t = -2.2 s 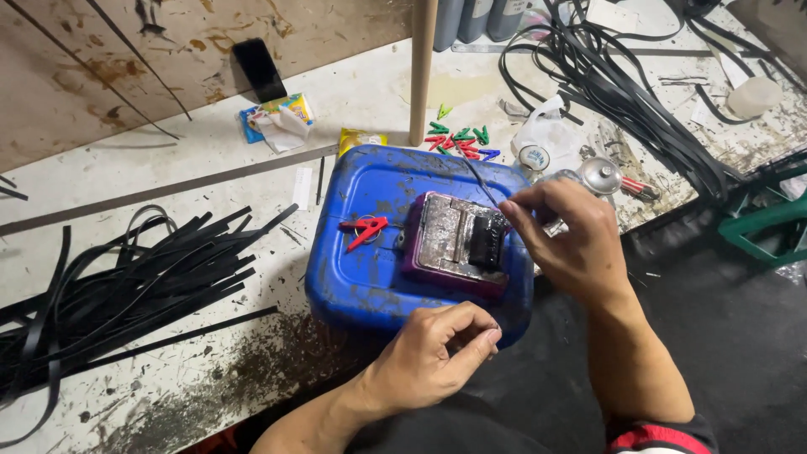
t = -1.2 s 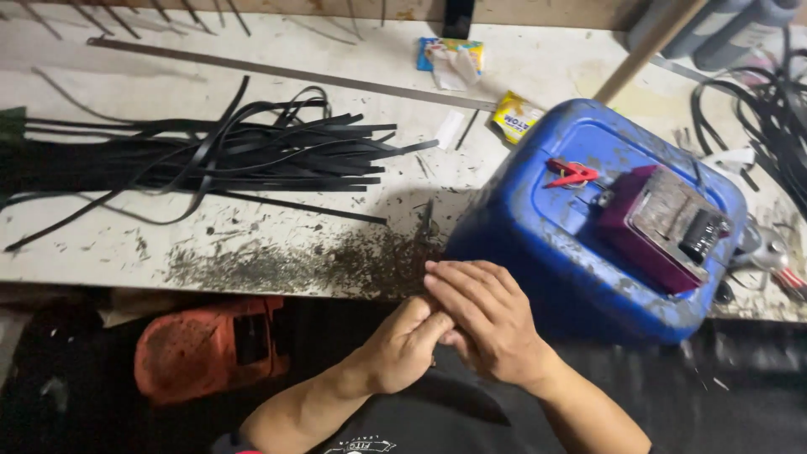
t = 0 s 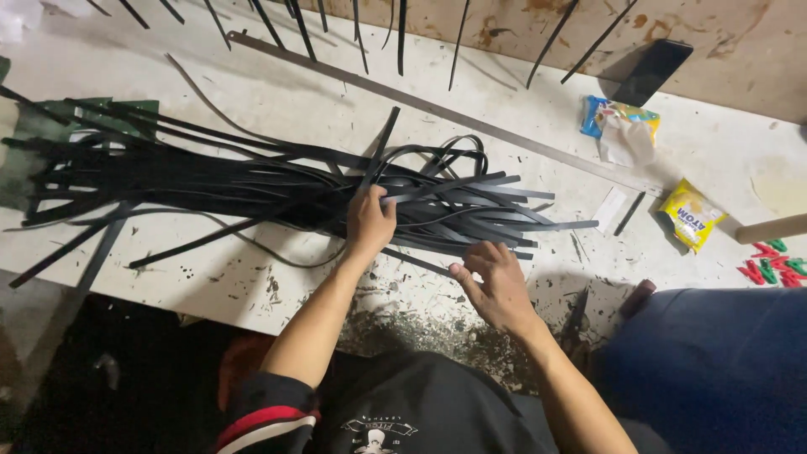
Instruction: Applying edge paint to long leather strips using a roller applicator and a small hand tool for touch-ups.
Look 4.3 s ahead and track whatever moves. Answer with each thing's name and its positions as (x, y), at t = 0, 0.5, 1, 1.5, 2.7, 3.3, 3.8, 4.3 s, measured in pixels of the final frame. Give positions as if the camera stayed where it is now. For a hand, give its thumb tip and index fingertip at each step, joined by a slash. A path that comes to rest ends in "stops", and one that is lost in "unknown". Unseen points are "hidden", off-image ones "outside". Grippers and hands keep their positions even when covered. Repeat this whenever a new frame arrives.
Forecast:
long black leather strip: (366, 235) (375, 229) (374, 241) outside outside outside outside outside
curved black leather strip: (300, 202) (302, 204) (370, 199) hidden hidden hidden hidden hidden
left hand: (391, 200)/(384, 194) (382, 198)/(381, 197) (508, 259)/(506, 262) outside outside outside outside outside
right hand: (449, 264)/(467, 280) (463, 251)/(471, 257) (543, 285)/(542, 280) outside outside outside outside outside

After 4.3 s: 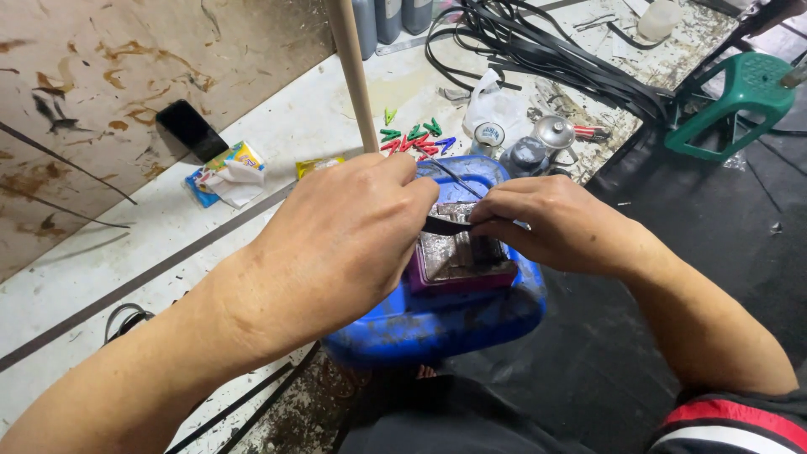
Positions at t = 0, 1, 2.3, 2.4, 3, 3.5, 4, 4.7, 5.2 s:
long black leather strip: (284, 372) (288, 361) (315, 267) (314, 266) (317, 266) (320, 267) (319, 269) (480, 229) (483, 228)
left hand: (404, 223)/(399, 226) (416, 239)/(406, 243) (456, 239)/(450, 240) (454, 237)/(450, 239) (458, 240)/(456, 242) (455, 238)/(455, 242) stops
right hand: (478, 232)/(477, 225) (493, 226)/(505, 229) (503, 228)/(505, 226) (498, 220)/(496, 230) (502, 225)/(503, 227) (502, 224)/(512, 227) (505, 225)/(513, 230) (531, 223)/(535, 225) (520, 224)/(526, 226)

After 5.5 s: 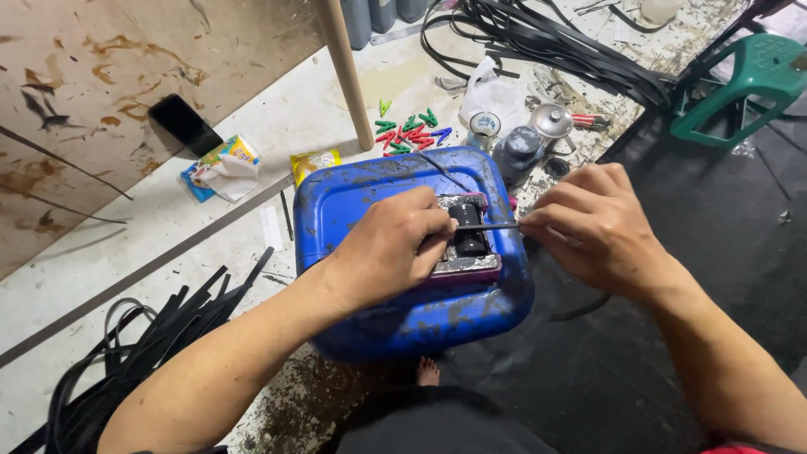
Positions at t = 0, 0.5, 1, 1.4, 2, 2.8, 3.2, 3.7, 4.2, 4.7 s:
long black leather strip: (473, 228) (475, 228) (476, 227) (476, 229) (479, 228) (488, 229) (500, 229) (506, 228) (527, 236) (529, 251)
right hand: (523, 222)/(532, 228) (524, 227)/(533, 229) (526, 226)/(531, 228) (527, 227)/(532, 232) (498, 235)/(498, 224) (518, 228)/(525, 228) (523, 225)/(529, 227) (528, 230)/(530, 234) (494, 232)/(499, 226) (478, 226)/(486, 231)

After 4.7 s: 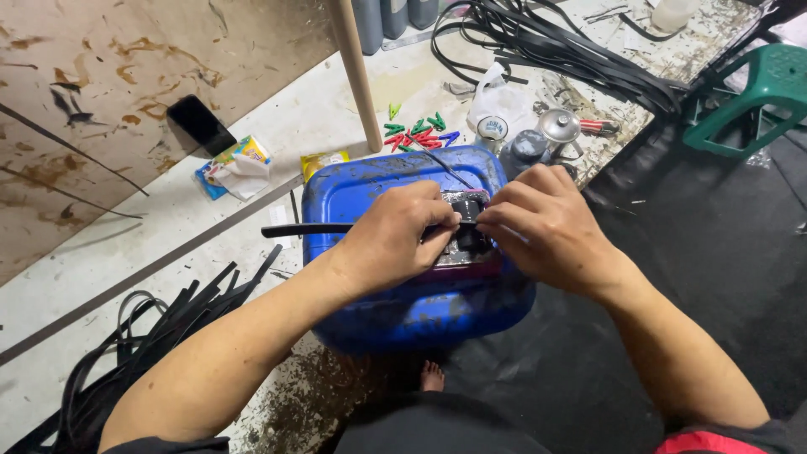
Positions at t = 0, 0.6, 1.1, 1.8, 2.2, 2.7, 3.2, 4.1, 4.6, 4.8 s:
long black leather strip: (530, 246) (555, 277) (555, 278) (541, 279) (545, 280) (562, 281) (573, 285) (560, 291) (554, 299) (553, 300)
left hand: (450, 226)/(449, 233) (445, 225)/(448, 229) (444, 224)/(447, 229) (447, 231)/(448, 236) (465, 217)/(462, 228) (480, 214)/(485, 225) (478, 219)/(483, 223) (477, 222)/(487, 216) (483, 221)/(488, 221) (483, 223)/(489, 224)
right hand: (480, 220)/(487, 225) (508, 222)/(519, 223) (511, 220)/(517, 222) (485, 220)/(498, 225) (498, 217)/(507, 223) (519, 216)/(535, 219) (531, 205)/(561, 222) (529, 206)/(552, 224) (528, 212)/(546, 230) (531, 212)/(547, 231)

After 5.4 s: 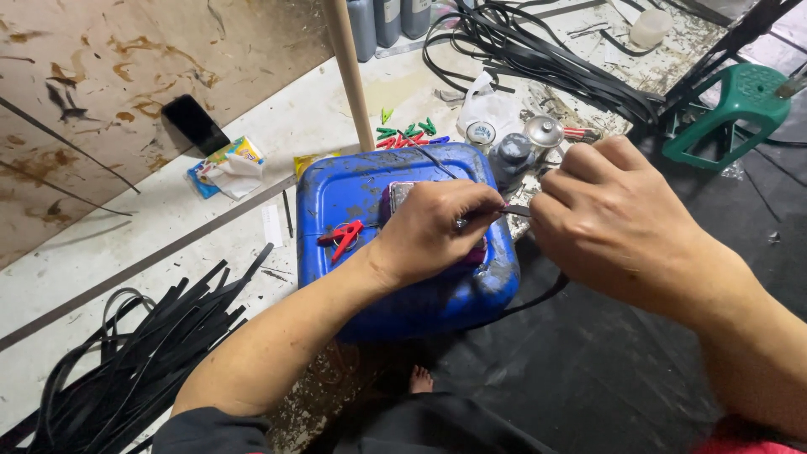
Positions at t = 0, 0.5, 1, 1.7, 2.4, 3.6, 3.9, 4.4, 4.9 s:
long black leather strip: (552, 290) (551, 326) (501, 386) (402, 428) outside outside (432, 450) (436, 449) (441, 440)
left hand: (499, 215)/(500, 213) (495, 245)/(502, 227) (492, 317)/(481, 328) (385, 410)/(392, 419) outside outside outside outside outside
right hand: (527, 206)/(561, 224) (551, 250)/(574, 270) (512, 328)/(516, 327) (424, 440)/(423, 433) outside (480, 342)/(471, 307) (437, 274)/(438, 235) (440, 279)/(451, 224) (442, 280)/(448, 238)

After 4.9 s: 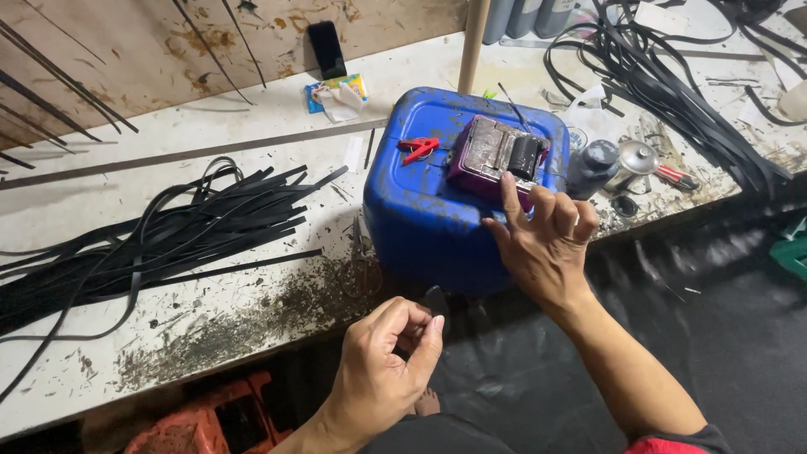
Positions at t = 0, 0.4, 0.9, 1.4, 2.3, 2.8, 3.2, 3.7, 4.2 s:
long black leather strip: (436, 305) (438, 307) (419, 320) (366, 353) outside outside outside outside outside
left hand: (440, 322)/(431, 339) (441, 324)/(432, 341) (425, 338)/(415, 362) (359, 373)/(353, 402) outside outside outside outside outside
right hand: (484, 216)/(505, 179) (511, 222)/(522, 233) (469, 305)/(506, 324) (378, 378)/(418, 353) outside outside outside outside outside

